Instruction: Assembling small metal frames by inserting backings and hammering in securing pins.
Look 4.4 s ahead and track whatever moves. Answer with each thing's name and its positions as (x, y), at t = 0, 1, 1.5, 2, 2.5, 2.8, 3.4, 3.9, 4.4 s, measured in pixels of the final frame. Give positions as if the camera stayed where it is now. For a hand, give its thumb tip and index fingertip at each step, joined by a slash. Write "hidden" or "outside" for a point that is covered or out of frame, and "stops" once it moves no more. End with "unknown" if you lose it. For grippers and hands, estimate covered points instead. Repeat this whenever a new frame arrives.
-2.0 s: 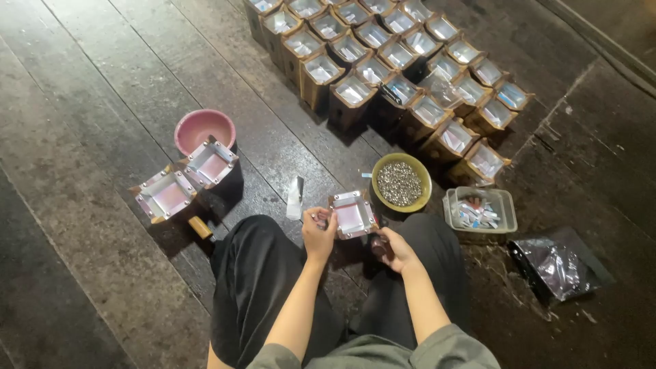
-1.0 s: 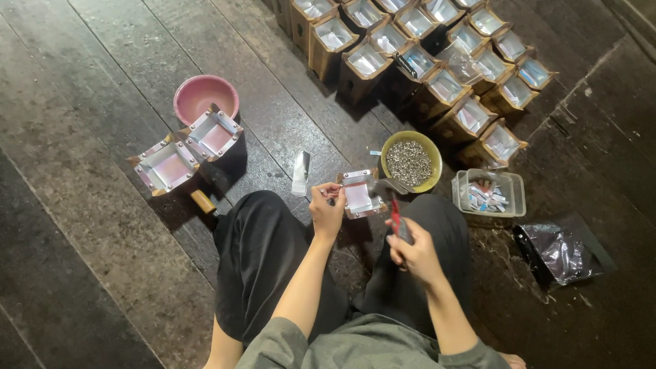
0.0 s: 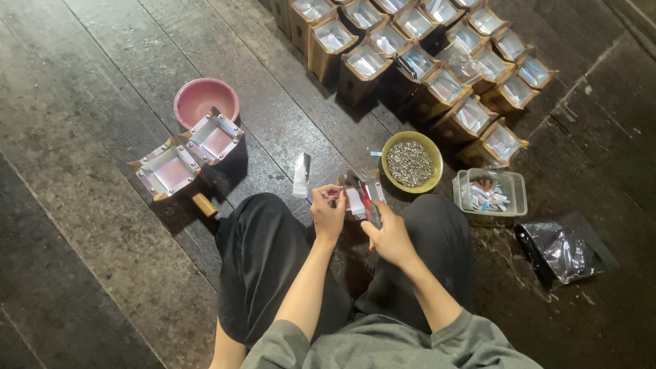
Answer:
red-handled claw hammer: (367, 205) (369, 204) (378, 211) (462, 258) (459, 261) (447, 258) (474, 274) (462, 252) (462, 252)
wooden frame box with metal backing: (361, 198) (357, 198) (359, 198) (352, 194) (279, 209) (89, 227) (104, 228) (115, 207) (115, 207)
wooden frame box with metal backing: (499, 144) (499, 144) (499, 144) (499, 144) (499, 144) (499, 144) (499, 144) (497, 132) (485, 127)
left hand: (343, 192)/(332, 195) (360, 210)/(327, 193) (362, 209)/(329, 193) (343, 208)/(326, 199) (276, 225)/(278, 203) (87, 252)/(59, 254) (107, 232)/(105, 242) (198, 254)/(195, 264) (218, 251)/(210, 253)
right hand: (365, 225)/(367, 205) (367, 227)/(366, 206) (374, 237)/(376, 213) (457, 279)/(467, 257) (446, 272)/(463, 238) (432, 271)/(446, 236) (453, 247)/(465, 222) (471, 152)/(482, 142) (487, 161)/(477, 145)

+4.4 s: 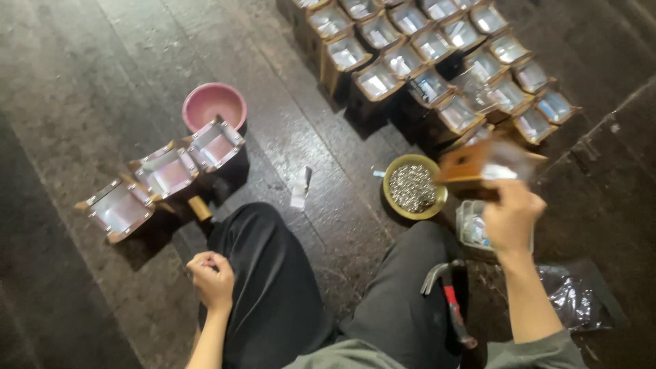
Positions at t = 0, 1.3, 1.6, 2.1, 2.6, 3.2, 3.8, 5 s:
wooden frame box with metal backing: (492, 169) (351, 222) (350, 228) (347, 224) (361, 225) (364, 226) (362, 224) (357, 221)
left hand: (215, 257)/(208, 258) (218, 254)/(210, 260) (218, 255)/(211, 261) (215, 257)/(208, 263) (359, 260)/(356, 245) (362, 253)/(355, 246) (360, 247)/(353, 246) (360, 210)/(375, 197)
right hand: (496, 201)/(486, 183) (369, 221)/(366, 203) (368, 224)/(359, 221) (355, 230)/(351, 226) (371, 240)/(367, 237) (368, 242)/(369, 238) (365, 242)/(383, 232) (366, 225)/(376, 206)

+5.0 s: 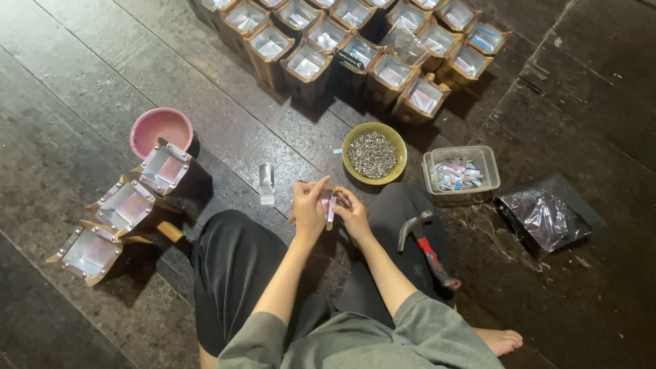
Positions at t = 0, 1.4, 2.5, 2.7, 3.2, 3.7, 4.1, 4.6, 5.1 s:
red-handled claw hammer: (425, 247) (425, 247) (401, 224) (363, 221) (373, 221) (421, 255) (400, 251) stops
left hand: (319, 195)/(328, 178) (333, 194)/(332, 194) (335, 202)/(339, 200) (332, 203)/(337, 199) (335, 202)/(337, 200) (334, 207)/(324, 179) (330, 204)/(318, 187) stops
right hand: (333, 208)/(338, 186) (330, 208)/(335, 187) (388, 237)/(385, 216) (365, 236)/(363, 219) (376, 236)/(375, 225) (424, 264)/(430, 262) (370, 220)/(373, 199) (348, 178)/(343, 178) (366, 175)/(371, 170)

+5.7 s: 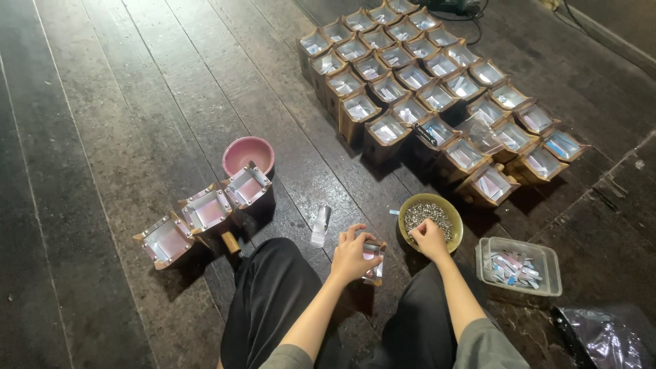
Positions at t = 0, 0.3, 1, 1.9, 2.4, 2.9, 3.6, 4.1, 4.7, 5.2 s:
red-handled claw hammer: (471, 334) (471, 334) (471, 334) (471, 334) (471, 334) (446, 286) (407, 259) (413, 264) (401, 286) (474, 340)
left hand: (380, 260)/(372, 242) (380, 260)/(373, 242) (381, 257)/(374, 240) (381, 260)/(373, 242) (381, 262)/(373, 243) (381, 262)/(373, 241) (381, 265)/(375, 242) (381, 266)/(375, 241) (380, 268)/(375, 240) (352, 255)/(352, 234)
right hand: (414, 232)/(418, 233) (410, 234)/(411, 231) (385, 250)/(384, 250) (382, 251)/(385, 256) (471, 304)/(484, 319) (444, 308)/(454, 282) (413, 282)/(420, 253) (414, 283)/(421, 260) (407, 301)/(410, 279) (466, 348)/(467, 335)

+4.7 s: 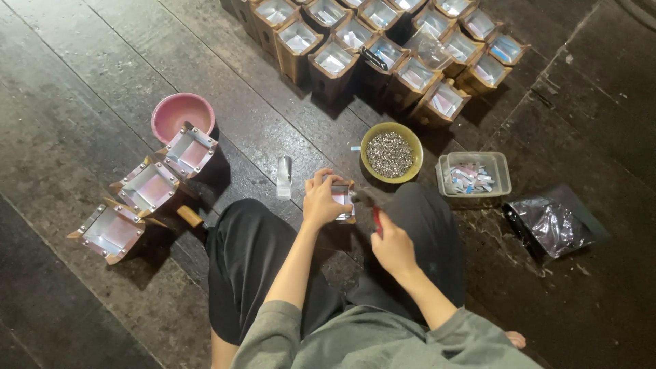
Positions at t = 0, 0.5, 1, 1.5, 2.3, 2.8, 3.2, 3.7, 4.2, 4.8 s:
red-handled claw hammer: (376, 218) (448, 252) (449, 250) (450, 251) (439, 265) stops
wooden frame box with metal backing: (337, 202) (333, 205) (322, 184) (328, 182) (326, 187) (326, 187) (332, 190) (342, 199) stops
left hand: (350, 210)/(341, 184) (320, 204)/(316, 184) (346, 192)/(344, 192) (307, 184)/(302, 173) (311, 184)/(297, 169) (309, 186)/(292, 171) (317, 198)/(314, 194) (343, 209)/(315, 190) (357, 267)/(358, 258) (297, 240)/(297, 230)
right hand: (380, 235)/(380, 214) (437, 262)/(436, 251) (434, 257)/(447, 256) (444, 249)/(459, 239) (424, 239)/(433, 218) (422, 240)/(427, 220) (425, 242)/(430, 222) (426, 236)/(420, 225) (359, 253)/(354, 245) (428, 258)/(427, 255)

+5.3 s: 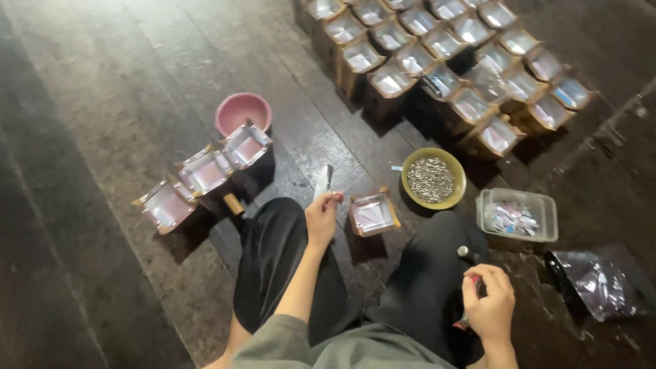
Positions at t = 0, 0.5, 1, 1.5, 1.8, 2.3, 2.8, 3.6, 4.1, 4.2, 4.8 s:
red-handled claw hammer: (470, 287) (470, 286) (469, 282) (459, 263) (411, 221) (385, 214) (446, 242) (468, 298) stops
left hand: (336, 199)/(338, 196) (347, 206)/(348, 201) (348, 204)/(348, 199) (351, 204)/(349, 199) (354, 204)/(354, 202) (352, 204)/(355, 204) (351, 206)/(353, 201) (361, 206)/(356, 195) (357, 201)/(356, 204) (357, 200)/(355, 204) (345, 208)/(338, 207)
right hand: (468, 282)/(468, 278) (459, 296)/(472, 300) (463, 296)/(473, 291) (453, 279)/(463, 260) (404, 246)/(415, 220) (384, 237)/(384, 209) (438, 262)/(445, 240) (472, 243)/(488, 235) (428, 194)/(428, 192) (427, 193)/(427, 192) (422, 177)/(424, 179)

